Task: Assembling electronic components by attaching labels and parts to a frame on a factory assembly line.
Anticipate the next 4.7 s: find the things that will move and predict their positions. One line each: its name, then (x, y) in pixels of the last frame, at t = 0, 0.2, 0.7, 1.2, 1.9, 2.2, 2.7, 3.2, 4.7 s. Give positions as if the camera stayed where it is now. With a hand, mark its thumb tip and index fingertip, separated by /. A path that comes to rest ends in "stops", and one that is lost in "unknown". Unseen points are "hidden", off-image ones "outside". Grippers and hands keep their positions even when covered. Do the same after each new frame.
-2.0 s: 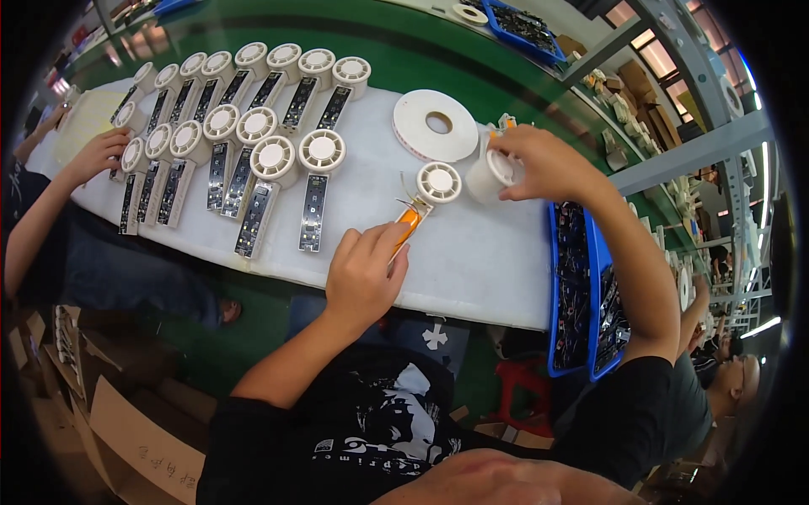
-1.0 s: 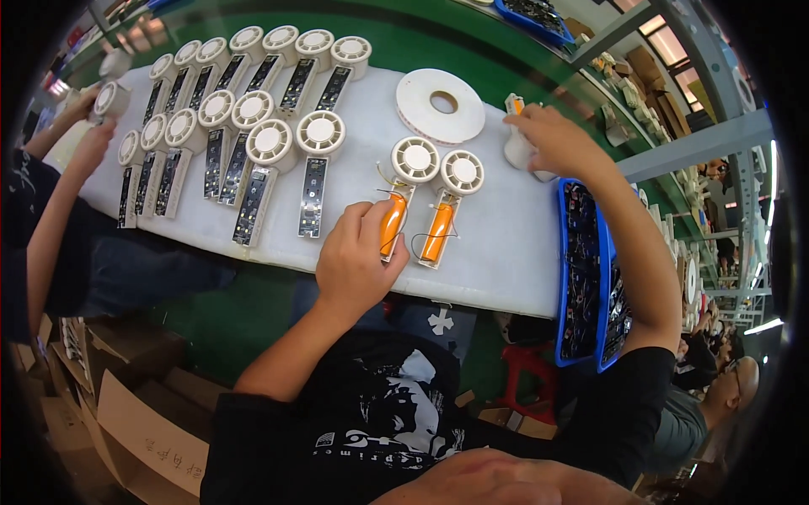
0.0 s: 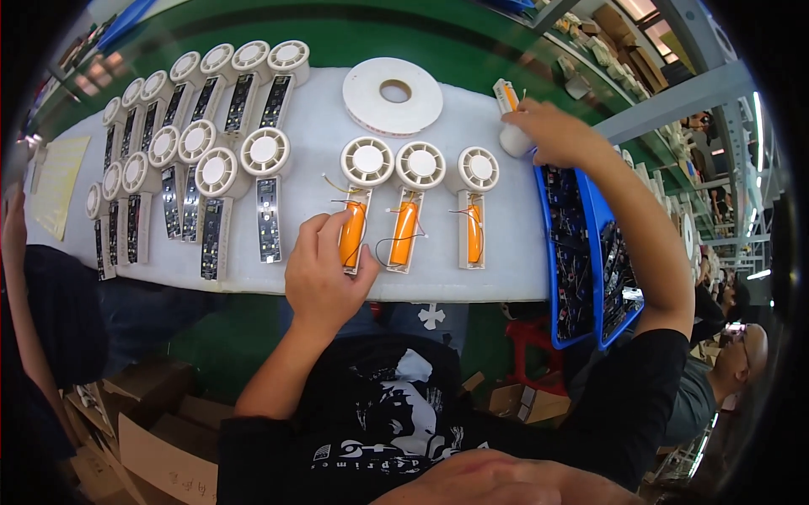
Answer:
white foam tape roll: (393, 95) (393, 95) (393, 95) (393, 95) (393, 95) (393, 95) (397, 87) (314, 239) (179, 229)
white fan with orange battery: (513, 122) (525, 105) (517, 201) stops
white fan with orange battery: hidden hidden (561, 73) (554, 68) (360, 66) (302, 206) (308, 214) stops
left hand: (360, 248)/(345, 213) (361, 248)/(345, 212) (360, 255)/(341, 219) (373, 273)/(352, 222) (381, 273)/(373, 222) (372, 310)/(380, 292) (366, 297)/(374, 283) (385, 317)/(346, 201) (193, 281)/(169, 199)
right hand: (520, 139)/(507, 109) (529, 123)/(524, 95) (499, 153)/(536, 183) (542, 57)/(557, 68) (403, 57)/(393, 60) (349, 151)/(295, 155) (433, 122)/(401, 92) (441, 274)/(356, 272) (329, 257)/(302, 226)

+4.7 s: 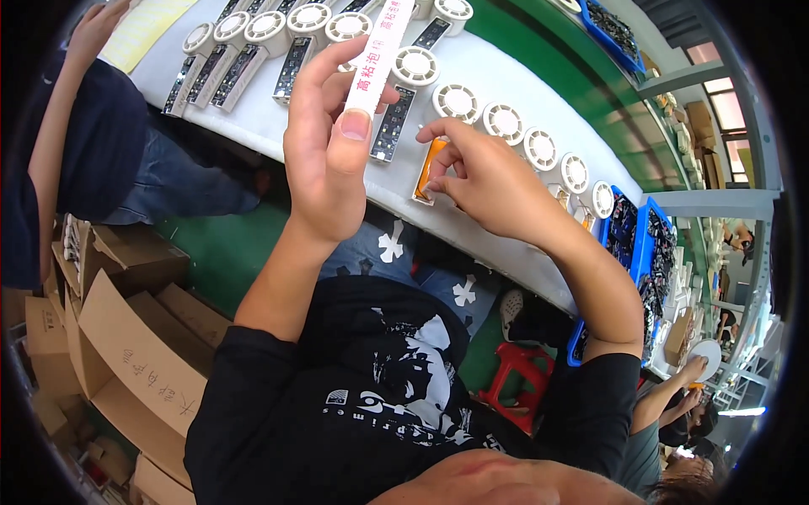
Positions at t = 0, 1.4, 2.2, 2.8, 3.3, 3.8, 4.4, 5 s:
white foam tape roll: (379, 57) (446, 89) (415, 77) (435, 113) (476, 135) (469, 125) (464, 99) (477, 132)
small piece of foam tape: hidden (485, 165) (469, 195) stops
small piece of foam tape: hidden hidden hidden hidden (503, 175) (519, 205) (493, 208) (501, 205)
left hand: (358, 108)/(351, 40) (434, 129)/(424, 50) (398, 118)/(400, 53) (466, 177)/(464, 92) (480, 176)/(481, 92) (459, 154)/(459, 83) (450, 142)/(444, 68) (490, 204)/(499, 106)
right hand: (435, 182)/(423, 144) (498, 177)/(517, 138) (479, 190)/(479, 169) (510, 170)/(512, 128) (501, 189)/(533, 113) (511, 215)/(515, 170) (499, 207)/(509, 191) (527, 210)/(528, 181)

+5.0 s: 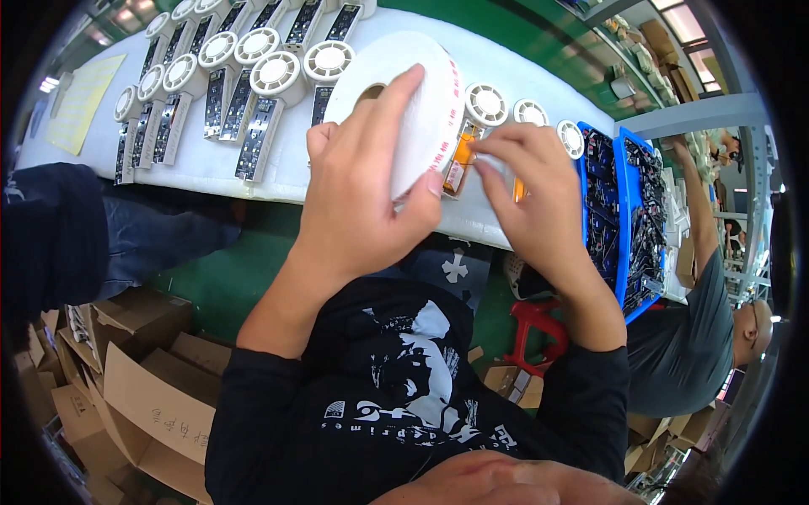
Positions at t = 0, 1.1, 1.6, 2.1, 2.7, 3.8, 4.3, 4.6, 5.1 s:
white foam tape roll: (394, 111) (423, 87) (448, 104) (463, 116) (454, 125) (452, 133) (422, 124) (461, 151) (463, 153)
small piece of foam tape: hidden (619, 180) (526, 188) (520, 192) stops
small piece of foam tape: hidden hidden hidden hidden hidden (510, 206) (631, 226) (562, 199) (553, 202)
left hand: (434, 181)/(413, 74) (415, 118)/(403, 42) (447, 160)/(428, 54) (462, 177)/(444, 66) (455, 205)/(464, 88) (479, 214)/(494, 114) (398, 180)/(390, 81) (446, 217)/(428, 104) (440, 222)/(432, 109)
right hand: (485, 173)/(477, 143) (593, 215)/(662, 158) (521, 203)/(526, 173) (521, 203)/(525, 191) (523, 229)/(522, 206) (507, 236)/(546, 195) (609, 237)/(660, 203) (562, 215)/(569, 178) (556, 204)/(565, 183)

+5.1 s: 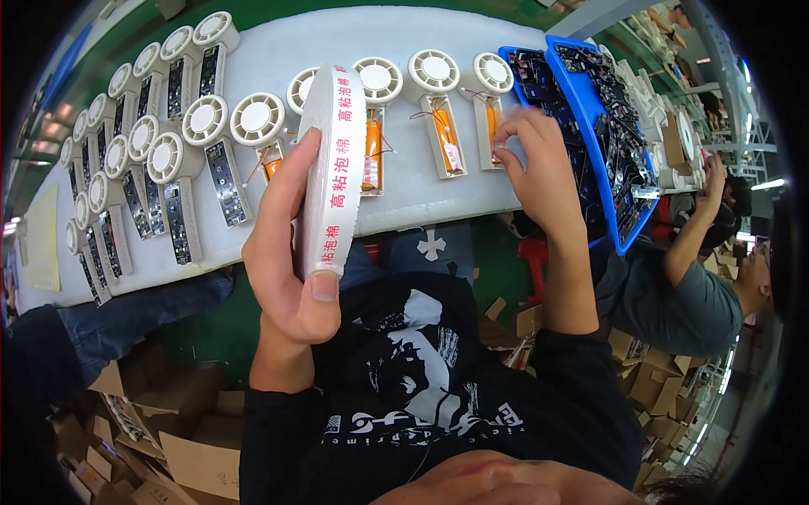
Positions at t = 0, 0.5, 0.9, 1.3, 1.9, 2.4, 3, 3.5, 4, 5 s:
white foam tape roll: (331, 170) (336, 176) (338, 216) (321, 231) (379, 218) (367, 197) (315, 174) (306, 156) (277, 144) (175, 220)
white fan with orange battery: hidden hidden outside outside (290, 29) stops
white fan with orange battery: hidden hidden hidden hidden outside outside outside (327, 21) stops
left hand: (322, 268)/(293, 132) (335, 312)/(301, 161) (332, 341)/(324, 233) (309, 355)/(323, 245) (345, 349)/(376, 249) (306, 327)/(353, 207) (284, 255)/(306, 156) (346, 217)/(281, 128) (348, 165)/(272, 91) (153, 312)/(167, 177)
right hand: (504, 150)/(505, 123) (518, 153)/(518, 142) outside outside (256, 23)/(307, 20) outside outside outside (396, 169)/(324, 132) (298, 46)/(285, 24)

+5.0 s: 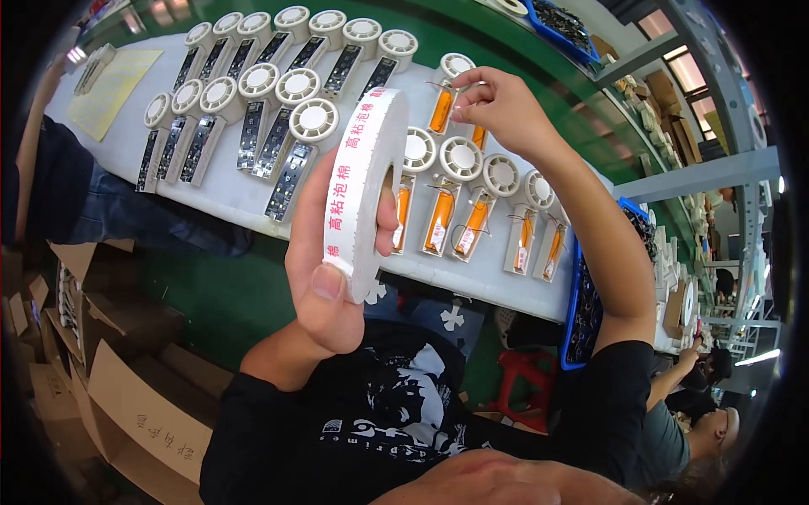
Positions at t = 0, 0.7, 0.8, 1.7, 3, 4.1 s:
white foam tape roll: (364, 189) (332, 168) (339, 170) (354, 145) (384, 146) (365, 156)
small piece of foam tape: (455, 101) (437, 121) (436, 121) hidden (436, 121) (436, 121)
left hand: (317, 249)/(348, 146) (290, 228)/(324, 133) (295, 226)/(330, 135) (418, 197)/(371, 99) (365, 194)/(378, 121) (347, 194)/(356, 123)
right hand: (459, 111)/(456, 86) (441, 129)/(444, 117) (438, 130)/(444, 120) (461, 190)/(448, 144) (476, 135)/(473, 120) (481, 133)/(474, 118)

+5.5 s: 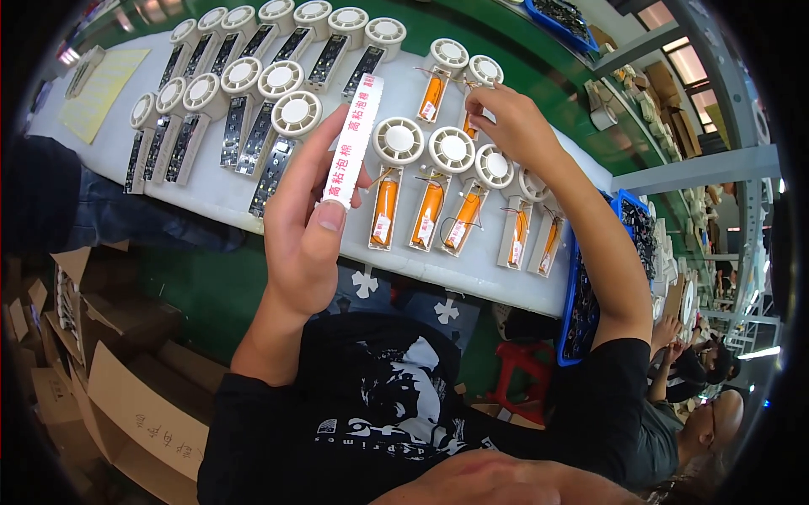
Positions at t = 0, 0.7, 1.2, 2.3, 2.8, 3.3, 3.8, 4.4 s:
white foam tape roll: (353, 145) (387, 104) (438, 43) (443, 42) (445, 42) (446, 41) (449, 4) (553, 91)
left hand: (337, 198)/(342, 113) (443, 162)/(399, 50) (469, 96)/(467, 47) (459, 101)/(474, 46) (462, 93)/(483, 47) (460, 90)/(481, 50) (482, 61)/outside (554, 131)/(577, 96)
right hand: (475, 118)/(475, 108) (479, 120)/(479, 109) (487, 131)/(479, 120) (475, 119)/(474, 105) (470, 120)/(474, 107) (468, 124)/(471, 112) (468, 134)/(468, 125) (629, 202)/(625, 177)

